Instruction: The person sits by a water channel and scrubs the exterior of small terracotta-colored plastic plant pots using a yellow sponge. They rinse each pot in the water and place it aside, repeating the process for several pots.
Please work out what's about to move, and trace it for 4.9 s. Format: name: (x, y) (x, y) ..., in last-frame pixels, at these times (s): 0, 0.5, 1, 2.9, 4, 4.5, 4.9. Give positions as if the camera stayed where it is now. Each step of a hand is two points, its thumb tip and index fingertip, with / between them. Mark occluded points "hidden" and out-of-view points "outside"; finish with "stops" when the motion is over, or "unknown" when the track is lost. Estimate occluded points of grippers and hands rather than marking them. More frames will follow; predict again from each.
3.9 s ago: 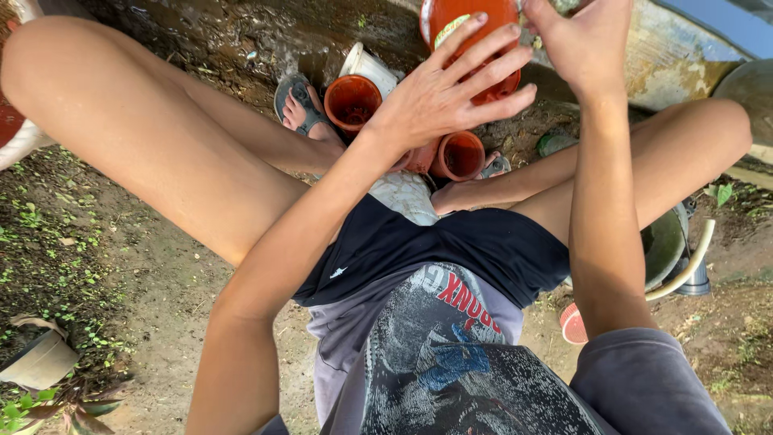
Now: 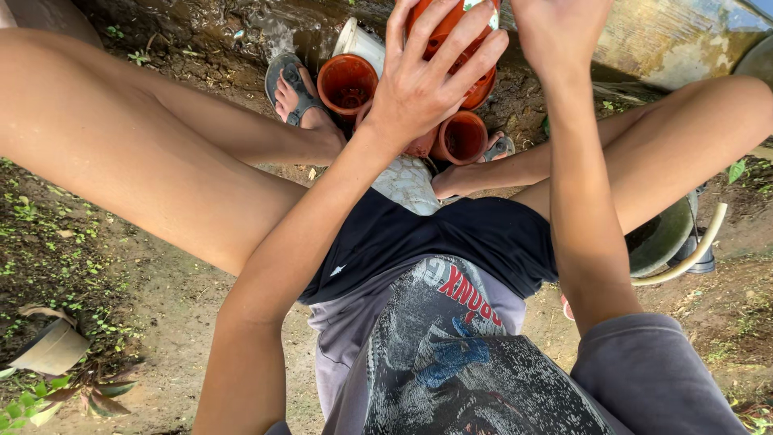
terracotta-colored plastic plant pot: (454, 24) (442, 8) outside outside outside outside outside
worn yellow sponge: hidden hidden outside hidden (714, 49) stops
left hand: (464, 58)/(493, 34) (468, 50)/(489, 27) (469, 43)/(497, 20) (479, 50)/(487, 48) outside unknown

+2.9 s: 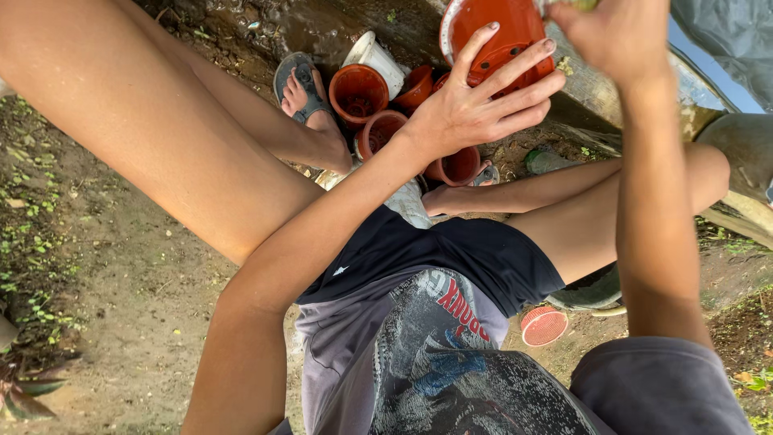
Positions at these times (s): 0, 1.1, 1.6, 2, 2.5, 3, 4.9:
terracotta-colored plastic plant pot: (498, 42) outside outside outside outside outside outside
left hand: (519, 104)/(525, 103) (578, 12)/outside unknown

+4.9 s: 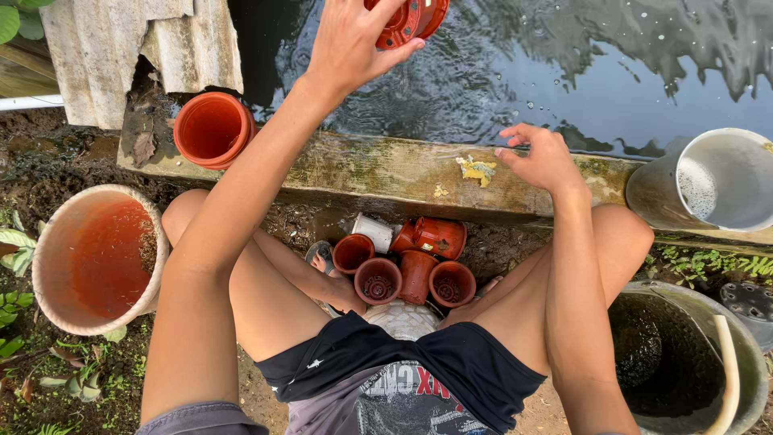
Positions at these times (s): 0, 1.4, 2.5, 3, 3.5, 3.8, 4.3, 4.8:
terracotta-colored plastic plant pot: (405, 17) (402, 173) (407, 174) (397, 169) stops
worn yellow sponge: (477, 169) (481, 168) (477, 165) (443, 152) (402, 155) (405, 154) (386, 164) (389, 153)
left hand: (404, 48)/outside (392, 224)/(412, 218) (412, 220)/(414, 198) (394, 220)/(400, 187) (393, 223)/(400, 194) (390, 224)/(398, 197) (385, 220)/(401, 202) (378, 224)/(401, 208)
right hand: (499, 154)/(504, 135) (486, 186)/(487, 156) (481, 171)/(491, 159) (444, 160)/(456, 154) (422, 183)/(411, 159) (425, 170)/(421, 146) (415, 184)/(407, 175) (416, 172)/(410, 166)

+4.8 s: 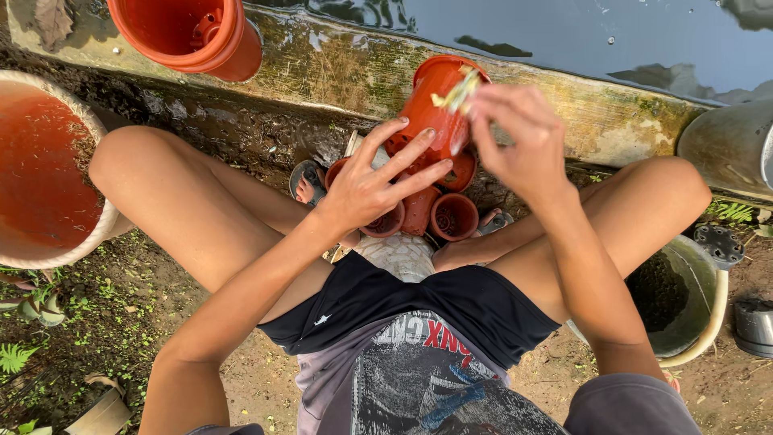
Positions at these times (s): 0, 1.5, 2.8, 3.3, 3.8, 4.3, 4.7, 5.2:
terracotta-colored plastic plant pot: (440, 109) (438, 96) (422, 93) (420, 92) (424, 104) (432, 103) (434, 105) (423, 106)
worn yellow sponge: (458, 92) (424, 125) (457, 76) (428, 93) (450, 75) (414, 114) (419, 110) (440, 74)
left hand: (406, 174)/(447, 163) (416, 165)/(403, 119) (422, 150)/(375, 94) (425, 155)/(374, 86) (411, 162)/(392, 103) (410, 161)/(399, 115) stops
right hand: (472, 115)/(467, 107) (450, 140)/(446, 135) (452, 110)/(447, 105) (442, 122)/(441, 113) (464, 96)/(461, 89) (443, 119)/(436, 116) (447, 120)/(438, 110) (471, 94)/(464, 79)

